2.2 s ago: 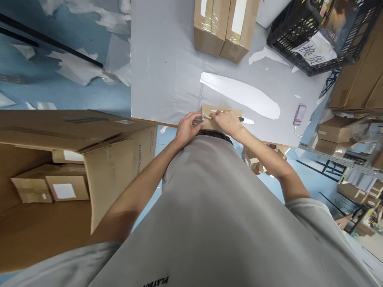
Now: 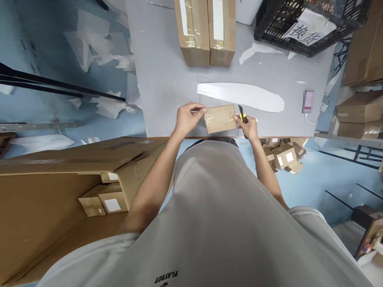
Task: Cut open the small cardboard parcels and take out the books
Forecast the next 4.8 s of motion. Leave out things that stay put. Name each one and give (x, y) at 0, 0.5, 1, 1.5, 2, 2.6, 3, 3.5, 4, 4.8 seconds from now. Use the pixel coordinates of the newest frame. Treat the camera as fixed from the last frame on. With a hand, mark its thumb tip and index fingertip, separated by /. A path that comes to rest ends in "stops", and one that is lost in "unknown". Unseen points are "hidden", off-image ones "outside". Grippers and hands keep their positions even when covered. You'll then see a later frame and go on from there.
yellow and black utility knife: (244, 120) (230, 124) (216, 128) (214, 128) (213, 133) (216, 139) (231, 133) (242, 123) (241, 121) (242, 128)
left hand: (205, 108)/(205, 109) (206, 114)/(206, 112) (210, 116)/(207, 114) (208, 116)/(206, 114) (207, 116)/(207, 115) (207, 116)/(207, 114) (207, 117)/(208, 112) (234, 129)/(240, 117) (235, 129)/(241, 117) (235, 132)/(243, 122)
right hand: (232, 113)/(234, 118) (228, 124)/(228, 122) (213, 130)/(213, 133) (210, 130)/(211, 135) (213, 133)/(213, 136) (217, 142)/(218, 141) (230, 136)/(228, 134) (241, 124)/(239, 122) (240, 122)/(239, 120) (244, 131)/(243, 131)

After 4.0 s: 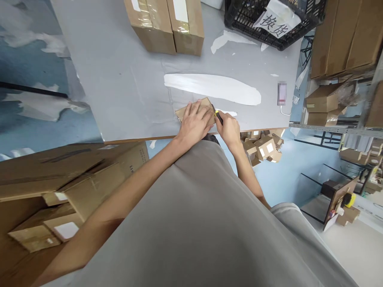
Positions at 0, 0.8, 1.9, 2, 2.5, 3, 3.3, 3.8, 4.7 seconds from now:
small cardboard parcel: (194, 112) (198, 117) (199, 118) (201, 121) (201, 119) (200, 118) stops
yellow and black utility knife: (218, 116) (219, 123) (220, 125) (221, 131) (222, 134) (225, 137) (224, 134) (222, 132) (220, 129)
left hand: (213, 125)/(217, 112) (212, 128)/(221, 117) (212, 128)/(218, 119) (212, 131)/(219, 122) (211, 131)/(220, 121) stops
right hand: (217, 117)/(216, 115) (222, 126)/(221, 126) (221, 127)/(221, 128) (222, 131)/(222, 131) (222, 135)/(223, 134) (221, 132)/(216, 136) (221, 134)/(218, 133) (221, 134)/(218, 131) (220, 133)/(220, 125)

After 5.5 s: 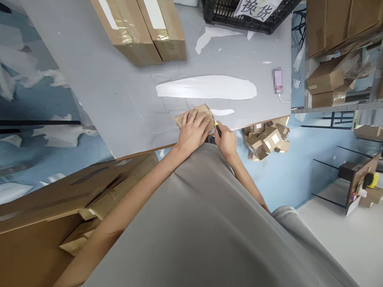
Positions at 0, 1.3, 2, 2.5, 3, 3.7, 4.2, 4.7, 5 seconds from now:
small cardboard parcel: (194, 120) (194, 119) (195, 120) (197, 123) (181, 129) (187, 117) stops
yellow and black utility knife: (218, 129) (218, 129) (220, 133) (232, 113) (228, 116) stops
left hand: (211, 131)/(215, 118) (210, 129)/(213, 117) (210, 130)/(214, 117) (185, 129)/(182, 117) (160, 135)/(152, 128) (161, 118)/(162, 116) (165, 122)/(161, 119) (170, 124)/(161, 118) (168, 121)/(161, 114)
right hand: (217, 130)/(215, 121) (215, 129)/(213, 126) (216, 127)/(213, 128) (232, 115)/(235, 109) (203, 116)/(202, 119) (208, 114)/(207, 111) (207, 116)/(207, 113) (202, 114)/(208, 112) (201, 107)/(206, 108)

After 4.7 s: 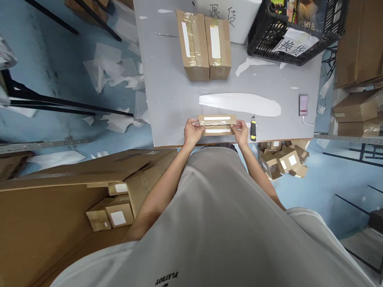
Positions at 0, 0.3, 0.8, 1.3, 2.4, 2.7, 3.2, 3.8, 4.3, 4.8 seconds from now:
left hand: (203, 127)/(197, 122) (202, 125)/(198, 118) (206, 135)/(207, 124) (214, 136)/(210, 137) (209, 138)/(204, 112) (206, 132)/(201, 116) (211, 132)/(209, 120) (213, 129)/(215, 126) (218, 133)/(220, 127) (217, 132)/(217, 133)
right hand: (230, 123)/(235, 122) (232, 118)/(234, 119) (224, 122)/(227, 121) (227, 135)/(229, 135) (225, 137)/(221, 111) (225, 137)/(222, 111) (223, 135)/(222, 112) (230, 124)/(232, 121) (227, 131)/(231, 130) (230, 132)/(230, 131)

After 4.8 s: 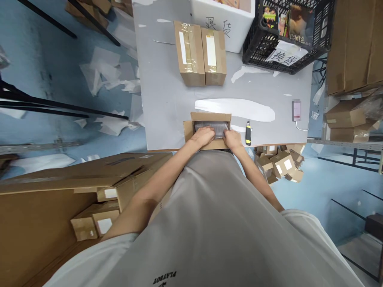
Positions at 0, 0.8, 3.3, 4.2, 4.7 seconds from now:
small cardboard parcel: (211, 131) (211, 124) hidden (197, 117) (197, 117)
black crossword book: hidden hidden (211, 122) (232, 116) (220, 117)
left hand: (212, 136)/(212, 138) (210, 129)/(212, 129) unknown
right hand: (225, 136)/(225, 135) (224, 130)/(224, 130) (217, 123)/(217, 121) (243, 120)/(242, 118) (232, 120)/(231, 117)

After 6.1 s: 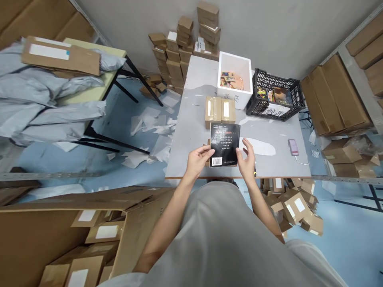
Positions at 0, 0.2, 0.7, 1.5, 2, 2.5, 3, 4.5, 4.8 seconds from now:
black crossword book: (225, 144) (221, 143) (228, 152) (246, 154) (250, 154) (248, 151) (262, 146) (212, 150) (217, 149)
left hand: (215, 150)/(214, 147) (220, 152)/(219, 149) (217, 155)/(214, 150) (240, 154)/(236, 157) (244, 155)/(241, 157) (242, 151)/(238, 153) (257, 146)/(251, 149) (202, 153)/(203, 156) (206, 149)/(207, 153)
right hand: (236, 148)/(237, 142) (224, 153)/(226, 146) (235, 151)/(234, 154) (254, 152)/(249, 153) (259, 153)/(255, 155) (256, 149)/(253, 151) (271, 145)/(266, 148) (221, 151)/(221, 146) (226, 149)/(224, 144)

